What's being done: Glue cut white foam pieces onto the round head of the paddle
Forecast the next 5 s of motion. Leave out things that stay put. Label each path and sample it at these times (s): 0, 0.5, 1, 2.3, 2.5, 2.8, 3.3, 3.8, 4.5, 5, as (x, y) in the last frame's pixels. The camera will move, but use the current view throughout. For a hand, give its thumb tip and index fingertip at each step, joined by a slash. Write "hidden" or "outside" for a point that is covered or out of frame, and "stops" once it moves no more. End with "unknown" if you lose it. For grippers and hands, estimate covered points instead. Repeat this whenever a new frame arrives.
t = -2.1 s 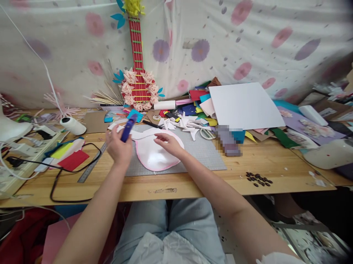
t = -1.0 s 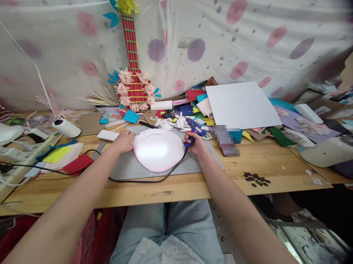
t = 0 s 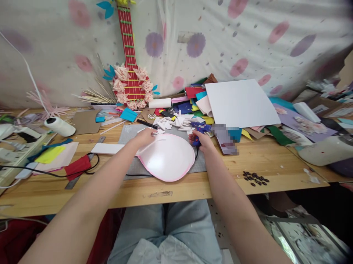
blue hot glue gun: (200, 130) (208, 124) (206, 126) (191, 128) (192, 127) (180, 132) (167, 137) (165, 137) (172, 133) (173, 133)
long white foam wedge: hidden hidden hidden hidden (125, 121) (148, 133) (147, 134) stops
left hand: (152, 137)/(156, 133) (155, 138)/(153, 137) (155, 131)/(151, 124) (124, 136)/(126, 133) (129, 129)/(129, 128) (145, 134)/(149, 133) (143, 135)/(146, 132) (145, 135)/(147, 132) (146, 136)/(149, 135) (145, 137)/(149, 134)
right hand: (192, 131)/(193, 132) (200, 124)/(201, 127) (200, 125)/(202, 128) (185, 128)/(186, 131) (185, 129)/(186, 130) (175, 135)/(176, 141) (162, 143)/(166, 147) (160, 143)/(166, 148) (165, 136)/(172, 144) (167, 137)/(173, 143)

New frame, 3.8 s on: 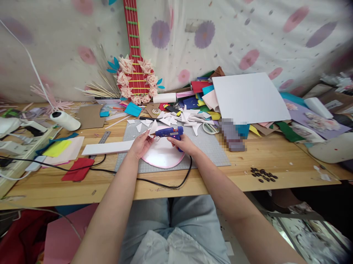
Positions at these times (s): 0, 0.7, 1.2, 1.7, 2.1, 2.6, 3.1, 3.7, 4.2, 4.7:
blue hot glue gun: (171, 132) (178, 127) (179, 128) (178, 128) (176, 128) (173, 134) (179, 121) (194, 118) (191, 119) (192, 119)
long white foam wedge: (153, 129) (154, 131) (154, 131) (153, 130) (154, 131) (153, 130) (149, 125) (163, 124) stops
left hand: (150, 130)/(152, 126) (151, 131)/(154, 130) (151, 132)/(154, 129) (152, 132)/(155, 131) (152, 132)/(155, 131) (151, 131)/(153, 129) (148, 126)/(148, 125) (158, 126)/(162, 125) unknown
right hand: (166, 138)/(172, 143) (171, 131)/(178, 139) (173, 132)/(178, 138) (172, 131)/(175, 138) (170, 132)/(175, 138) (168, 139)/(174, 143) (176, 119)/(176, 126) (197, 114)/(192, 120) (194, 113)/(188, 120) (193, 113)/(188, 121)

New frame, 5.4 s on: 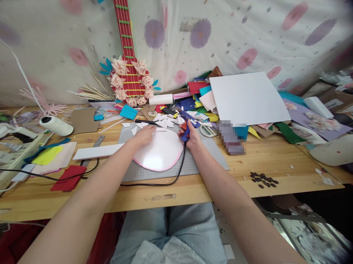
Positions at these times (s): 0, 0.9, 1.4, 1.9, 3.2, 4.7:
blue hot glue gun: (188, 122) (186, 123) (187, 123) (187, 123) (193, 123) (170, 132)
thin white foam strip: hidden hidden hidden hidden (163, 119) (146, 134)
left hand: (151, 137)/(158, 132) (157, 138)/(164, 131) (158, 138)/(164, 131) (158, 139)/(164, 130) (160, 125)/(165, 125) (145, 133)/(150, 131)
right hand: (188, 116)/(184, 124) (188, 117)/(184, 124) (189, 117)/(185, 124) (188, 117)/(184, 125) (190, 117)/(188, 124) (166, 137)/(169, 143)

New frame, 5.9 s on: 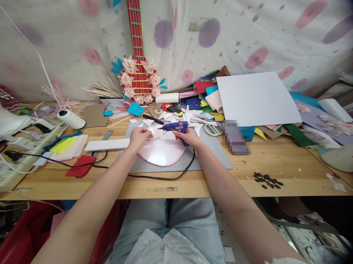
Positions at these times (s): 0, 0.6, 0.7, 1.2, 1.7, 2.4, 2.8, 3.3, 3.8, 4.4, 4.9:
blue hot glue gun: (177, 128) (175, 131) (175, 131) (176, 129) (176, 128) (178, 128) (189, 122) (193, 121) stops
thin white foam strip: (153, 132) (154, 133) (154, 133) (157, 132) (156, 130) (155, 129) (157, 132) (158, 136) (160, 139) stops
left hand: (152, 132)/(150, 132) (152, 131)/(151, 132) (153, 130)/(152, 132) (159, 134)/(158, 131) (158, 135)/(155, 122) (154, 130)/(147, 114) (158, 137)/(162, 120) (161, 141)/(161, 123) (155, 139)/(157, 128) (155, 140)/(157, 125) (145, 121)/(145, 117)
right hand: (172, 132)/(177, 137) (170, 136)/(177, 138) (170, 136)/(176, 138) (171, 135)/(178, 138) (172, 133)/(179, 137) (175, 133)/(180, 135) (183, 122)/(187, 129) (186, 120)/(188, 127) (184, 121)/(185, 128) (184, 120)/(186, 127) (187, 118)/(188, 126)

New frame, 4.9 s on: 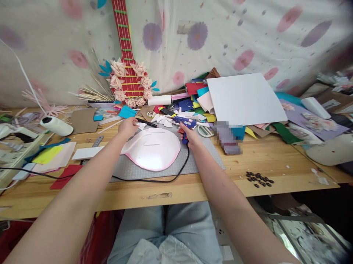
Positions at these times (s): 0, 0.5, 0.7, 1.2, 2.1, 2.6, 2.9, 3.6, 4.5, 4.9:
blue hot glue gun: (185, 125) (185, 124) (184, 124) (168, 131) (169, 131) (170, 131) (184, 123) (184, 124) stops
small white foam triangle: (141, 125) (142, 123) (143, 120) (144, 133) (146, 134) (146, 133) (151, 138) stops
left hand: (138, 125)/(137, 121) (144, 127)/(145, 123) (147, 121)/(145, 121) (146, 128)/(147, 135) (145, 130)/(146, 135) (149, 129)/(147, 135) (153, 139)/(152, 139) (155, 140)/(153, 139) (152, 141)/(152, 142) (152, 141)/(152, 144)
right hand: (179, 121)/(181, 128) (179, 123)/(180, 129) (177, 123)/(178, 131) (164, 137)/(169, 141) (165, 137)/(171, 141) (166, 135)/(173, 140) (181, 123)/(181, 131) (179, 123)/(181, 131) stops

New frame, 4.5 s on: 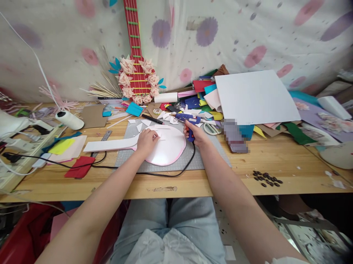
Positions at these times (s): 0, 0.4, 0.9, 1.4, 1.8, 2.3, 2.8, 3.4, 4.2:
blue hot glue gun: (189, 121) (188, 122) (192, 121) (192, 121) (187, 120) (169, 131) (170, 130) (175, 127) (171, 130)
small white foam triangle: hidden hidden (139, 127) (138, 125) (147, 129) (150, 129) stops
left hand: (158, 137)/(158, 138) (158, 137)/(158, 140) (137, 129)/(136, 125) (137, 131)/(137, 124) (146, 129)/(147, 129) (147, 133)/(148, 132) stops
right hand: (186, 120)/(186, 128) (184, 121)/(185, 129) (188, 117)/(188, 124) (189, 116)/(188, 124) (180, 121)/(181, 126) (164, 136)/(169, 139) (164, 136)/(170, 139) (168, 131)/(174, 135) (166, 137)/(172, 139)

